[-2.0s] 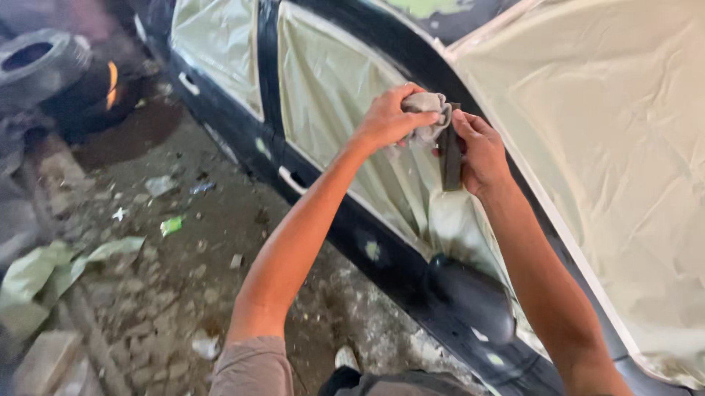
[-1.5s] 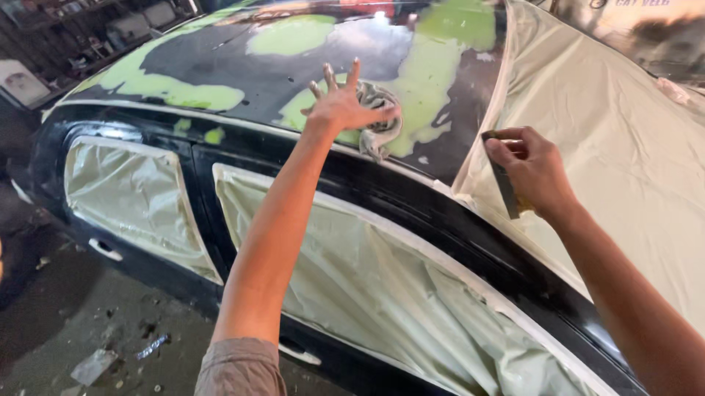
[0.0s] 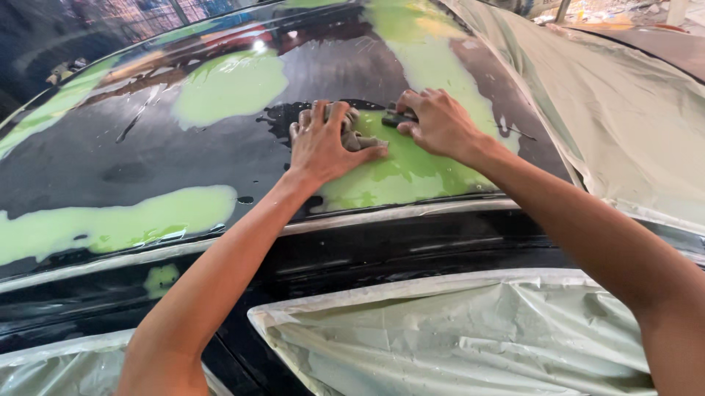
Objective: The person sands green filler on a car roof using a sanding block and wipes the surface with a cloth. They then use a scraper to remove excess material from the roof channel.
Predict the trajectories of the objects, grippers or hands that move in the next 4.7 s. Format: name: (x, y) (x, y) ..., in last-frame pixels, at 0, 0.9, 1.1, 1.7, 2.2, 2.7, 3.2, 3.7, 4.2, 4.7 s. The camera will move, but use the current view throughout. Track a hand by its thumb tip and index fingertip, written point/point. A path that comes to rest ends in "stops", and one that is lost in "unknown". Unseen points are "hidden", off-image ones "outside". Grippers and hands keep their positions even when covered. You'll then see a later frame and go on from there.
grey cloth: (346, 130) (337, 96) (313, 100) (300, 94) (299, 97) (299, 100) (293, 100) (299, 99) (299, 103) (301, 107)
black sanding block: (397, 119) (373, 91) (377, 101) (372, 122) (361, 41) (394, 38) (450, 93) (478, 98) (473, 32) (491, 40)
left hand: (372, 149)/(342, 102) (352, 108)/(340, 81) (323, 115)/(311, 83) (320, 110)/(307, 78) (319, 112)/(305, 79) (315, 116)/(306, 86) (313, 118)/(301, 86) (317, 120)/(306, 84) (315, 122)/(306, 89) (321, 123)/(309, 92)
right hand: (400, 127)/(404, 108) (385, 85)/(382, 85) (391, 106)/(393, 109) (387, 130)/(378, 117) (370, 46)/(368, 41) (398, 37)/(400, 39) (472, 94)/(457, 87) (504, 102)/(492, 87) (480, 36)/(480, 28) (500, 50)/(497, 41)

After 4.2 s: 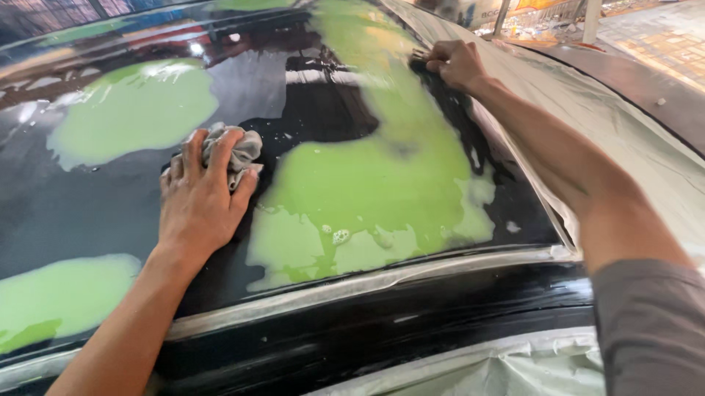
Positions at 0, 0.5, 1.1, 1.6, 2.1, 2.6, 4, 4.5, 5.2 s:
grey cloth: (229, 153) (233, 160) (371, 148) (355, 163) (168, 243) (162, 248) (378, 194) (382, 189) (373, 191)
black sanding block: (422, 61) (445, 72) (393, 144) (376, 250) (481, 240) (533, 231) (437, 107) (433, 74) (419, 111)
left hand: (252, 176)/(237, 134) (261, 179)/(242, 139) (382, 154)/(365, 140) (361, 181)/(349, 155) (195, 247)/(164, 240) (190, 250)/(159, 252) (396, 222)/(379, 173) (402, 216)/(383, 174) (413, 212)/(378, 185)
right hand: (430, 65)/(429, 57) (455, 83)/(451, 73) (402, 145)/(395, 138) (399, 253)/(379, 252) (492, 248)/(474, 246) (534, 238)/(520, 237) (448, 113)/(444, 106) (441, 84)/(441, 74) (438, 126)/(430, 115)

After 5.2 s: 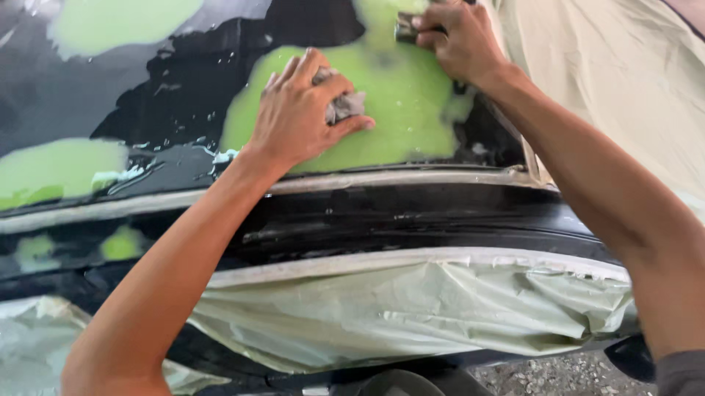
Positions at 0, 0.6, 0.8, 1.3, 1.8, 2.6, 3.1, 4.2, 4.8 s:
grey cloth: (337, 99) (310, 34) (239, 43) (184, 65) (190, 70) (186, 58) (195, 71) (187, 76) (168, 61)
black sanding block: (410, 27) (332, 41) (316, 145) (271, 7) outside outside (317, 39) (274, 101) outside
left hand: (372, 125)/(345, 95) (319, 44)/(297, 32) (253, 55)/(232, 34) (206, 89)/(194, 55) (206, 87)/(197, 64) (199, 66)/(185, 51) (207, 72)/(194, 58) (195, 78)/(186, 60) (181, 70)/(172, 54)
right hand: (427, 47)/(421, 34) (338, 50)/(329, 45) (342, 146)/(323, 134) (293, 14)/(282, 2) outside outside (331, 50)/(325, 35) (291, 107)/(274, 88) (307, 2)/outside

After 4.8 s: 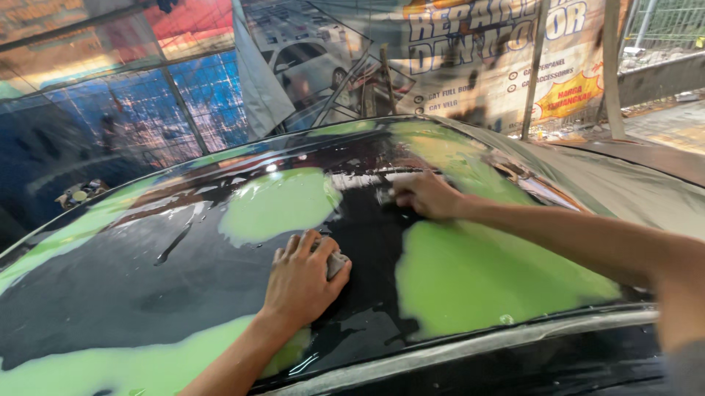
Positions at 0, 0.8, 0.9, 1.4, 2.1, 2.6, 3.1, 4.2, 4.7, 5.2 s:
grey cloth: (333, 259) (340, 255) (345, 258) (351, 261) (341, 249) (318, 269) (240, 324) (235, 300) (203, 291) (245, 203)
black sanding block: (391, 195) (484, 234) (472, 201) (547, 247) (533, 202) (379, 254) (328, 323) (293, 353) (267, 250) (243, 269)
left hand: (348, 265)/(334, 252) (355, 259)/(337, 248) (359, 258)/(340, 248) (367, 265)/(348, 250) (360, 251)/(338, 240) (332, 283)/(324, 256) (266, 347)/(251, 304) (250, 310)/(238, 284) (229, 320)/(212, 273) (244, 212)/(244, 198)
right hand: (409, 200)/(403, 198) (500, 241)/(491, 231) (479, 201)/(476, 197) (559, 254)/(552, 242) (543, 205)/(535, 198) (405, 258)/(392, 252) (353, 328)/(336, 311) (312, 354)/(298, 335) (289, 252)/(275, 248) (254, 276)/(249, 267)

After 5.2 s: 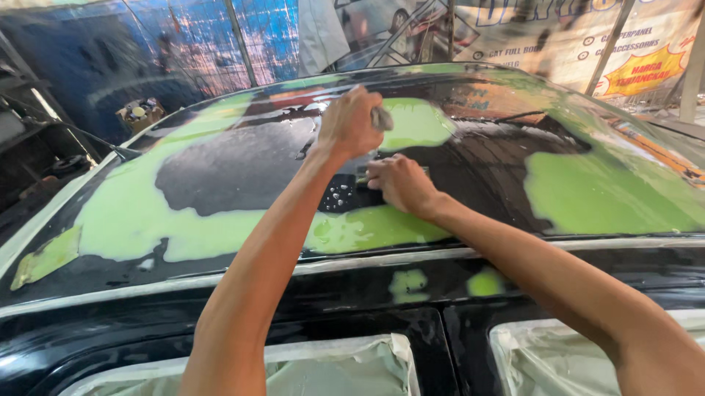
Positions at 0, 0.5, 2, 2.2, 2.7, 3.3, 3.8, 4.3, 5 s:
grey cloth: (379, 118) (378, 104) (269, 199) (294, 190) (299, 175) (296, 174) (296, 178) (293, 176) (329, 130)
black sanding block: (367, 176) (345, 177) (327, 226) (324, 196) (341, 245) (377, 245) (385, 179) (419, 140) (395, 159)
left hand: (378, 126)/(378, 114) (365, 117)/(369, 104) (281, 207)/(268, 191) (299, 194)/(289, 175) (306, 183)/(297, 166) (304, 184)/(295, 166) (303, 190)/(295, 171) (302, 187)/(293, 168) (326, 138)/(327, 133)
right hand: (376, 182)/(371, 175) (348, 181)/(338, 172) (351, 233)/(337, 218) (349, 198)/(338, 197) (363, 244)/(350, 239) (395, 252)/(385, 234) (398, 182)/(401, 183) (420, 149)/(422, 141) (403, 163)/(406, 158)

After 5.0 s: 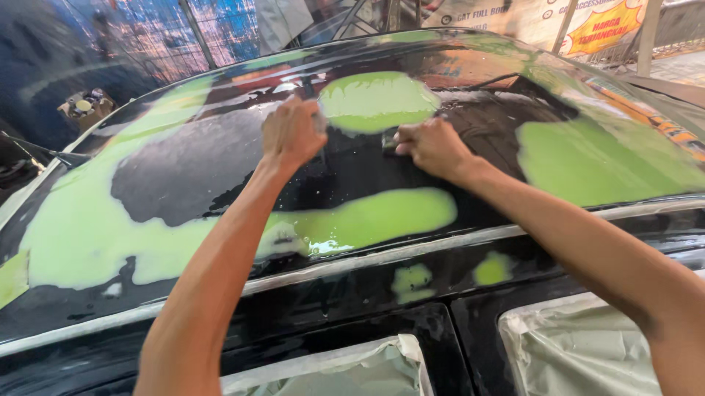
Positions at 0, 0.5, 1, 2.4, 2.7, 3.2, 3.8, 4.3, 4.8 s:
grey cloth: (317, 119) (373, 54) (235, 177) (238, 184) (235, 184) (237, 186) (238, 187) (246, 182) (248, 181)
black sanding block: (392, 143) (366, 175) (372, 78) (473, 166) (407, 141) (353, 166) (337, 199) (310, 181) (285, 122)
left hand: (316, 128)/(316, 122) (372, 67)/(372, 55) (257, 178)/(230, 173) (257, 183)/(237, 178) (255, 182)/(234, 173) (264, 185)/(227, 152) (257, 186)/(242, 169) stops
right hand: (401, 147)/(403, 141) (381, 185)/(377, 176) (367, 73)/(385, 78) (491, 177)/(489, 166) (413, 146)/(416, 141) (364, 174)/(365, 166) (356, 201)/(345, 188) (331, 182)/(329, 180) (288, 119)/(292, 116)

